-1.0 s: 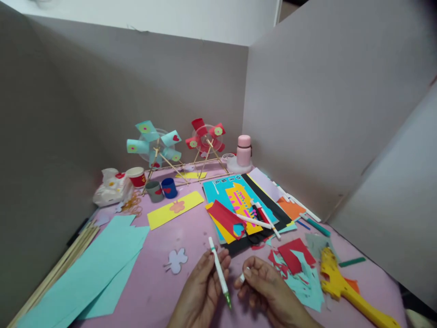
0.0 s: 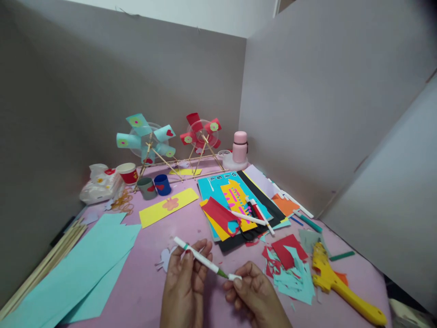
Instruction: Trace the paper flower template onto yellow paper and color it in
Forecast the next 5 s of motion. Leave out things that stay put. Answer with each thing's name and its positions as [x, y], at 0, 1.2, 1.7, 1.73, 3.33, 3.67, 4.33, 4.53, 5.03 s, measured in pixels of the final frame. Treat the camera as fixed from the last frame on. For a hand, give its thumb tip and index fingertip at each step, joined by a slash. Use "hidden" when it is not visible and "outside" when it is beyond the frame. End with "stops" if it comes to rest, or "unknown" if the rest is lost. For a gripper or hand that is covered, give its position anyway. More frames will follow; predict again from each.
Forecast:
white marker with green tip: [200, 257] [204, 262] [200, 260] [200, 260] [302, 189] hidden hidden hidden hidden
small white marker cap: [234, 277] [245, 274] [232, 285] [232, 285] hidden hidden hidden hidden hidden
white marker with pink band: [249, 218] [249, 218] [249, 218] [249, 218] [249, 218] [249, 218] [248, 213] [244, 208] [263, 200]
white marker with red cap: [263, 218] [263, 218] [263, 218] [263, 218] [263, 218] [263, 218] [267, 221] [257, 202] hidden
left hand: [192, 251]/[190, 246] [198, 263]/[199, 247] [191, 257]/[192, 249] [191, 257]/[192, 249] unknown
right hand: [233, 278]/[237, 280] [241, 273]/[236, 275] [229, 293]/[222, 288] [229, 293]/[221, 287] [295, 195]/[292, 196] [296, 205]/[297, 200] [258, 211]/[258, 208] [255, 217]/[255, 216] [267, 207]/[265, 204]

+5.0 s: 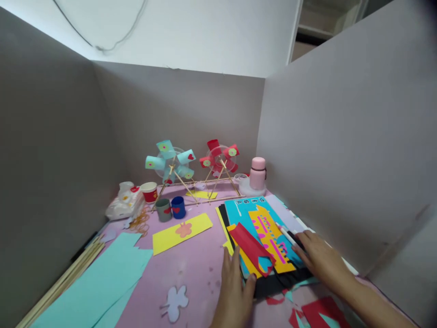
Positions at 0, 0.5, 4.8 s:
white marker with pink band: [289, 238] [302, 245] [302, 245]
left hand: [252, 275]/[240, 248] [265, 275]/[248, 240] unknown
right hand: [294, 247]/[291, 242] [272, 266]/[261, 248] unknown

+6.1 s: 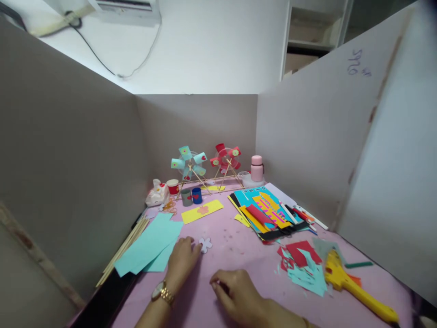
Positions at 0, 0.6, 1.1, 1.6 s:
lavender paper flower template: [205, 244] [216, 248] [229, 262] [228, 267]
left hand: [199, 243]/[195, 239] [209, 252]/[211, 258] [223, 254]/[220, 260] [227, 255]/[224, 270]
right hand: [215, 286]/[209, 290] [230, 259]/[234, 246] [229, 253]/[230, 270] [228, 256]/[232, 270]

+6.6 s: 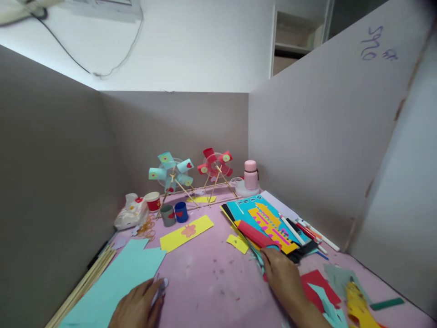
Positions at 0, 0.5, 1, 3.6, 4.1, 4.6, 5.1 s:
lavender paper flower template: [162, 286] [146, 293] stops
large yellow paper sheet: hidden hidden hidden hidden [265, 247] [248, 237] [249, 237]
left hand: [157, 298]/[161, 283] [181, 287]/[184, 270] [192, 257]/[185, 244] [258, 243]/[257, 240] [262, 250]/[256, 240] [266, 251]/[265, 253] [267, 252]/[268, 254]
right hand: [266, 255]/[258, 258] [267, 254]/[260, 254] [265, 253]/[258, 255] [270, 259]/[268, 263] [276, 252]/[275, 260] [274, 252]/[274, 260] [271, 258]/[273, 267]

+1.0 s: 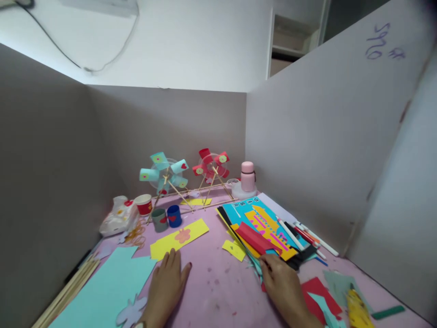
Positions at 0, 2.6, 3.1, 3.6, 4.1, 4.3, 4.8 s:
large yellow paper sheet: hidden hidden [267, 257] [247, 246] [248, 246] [247, 246] [250, 249]
left hand: [187, 266]/[179, 252] [257, 250]/[256, 246] [262, 258]/[255, 247] [265, 259]/[265, 261] [267, 260]/[268, 262] [268, 262]/[269, 262] [273, 266]/[273, 260]
right hand: [265, 261]/[257, 263] [270, 268]/[268, 273] [277, 261]/[276, 270] [275, 261]/[275, 270] [271, 268]/[274, 277] [273, 266]/[276, 275] [279, 261]/[278, 270]

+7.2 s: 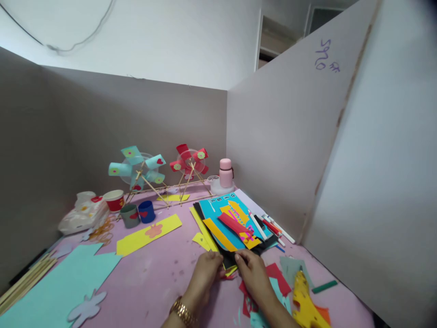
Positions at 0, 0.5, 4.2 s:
lavender paper flower template: [87, 308] [87, 308] [125, 317]
stack of colored paper with blue castle cover: [232, 224] [233, 223] [224, 234]
large yellow paper sheet: [206, 234] [207, 236] [162, 304]
left hand: [226, 250]/[228, 251] [225, 249]/[226, 251] [122, 310]/outside
right hand: [236, 253]/[232, 261] [235, 261]/[230, 259] outside

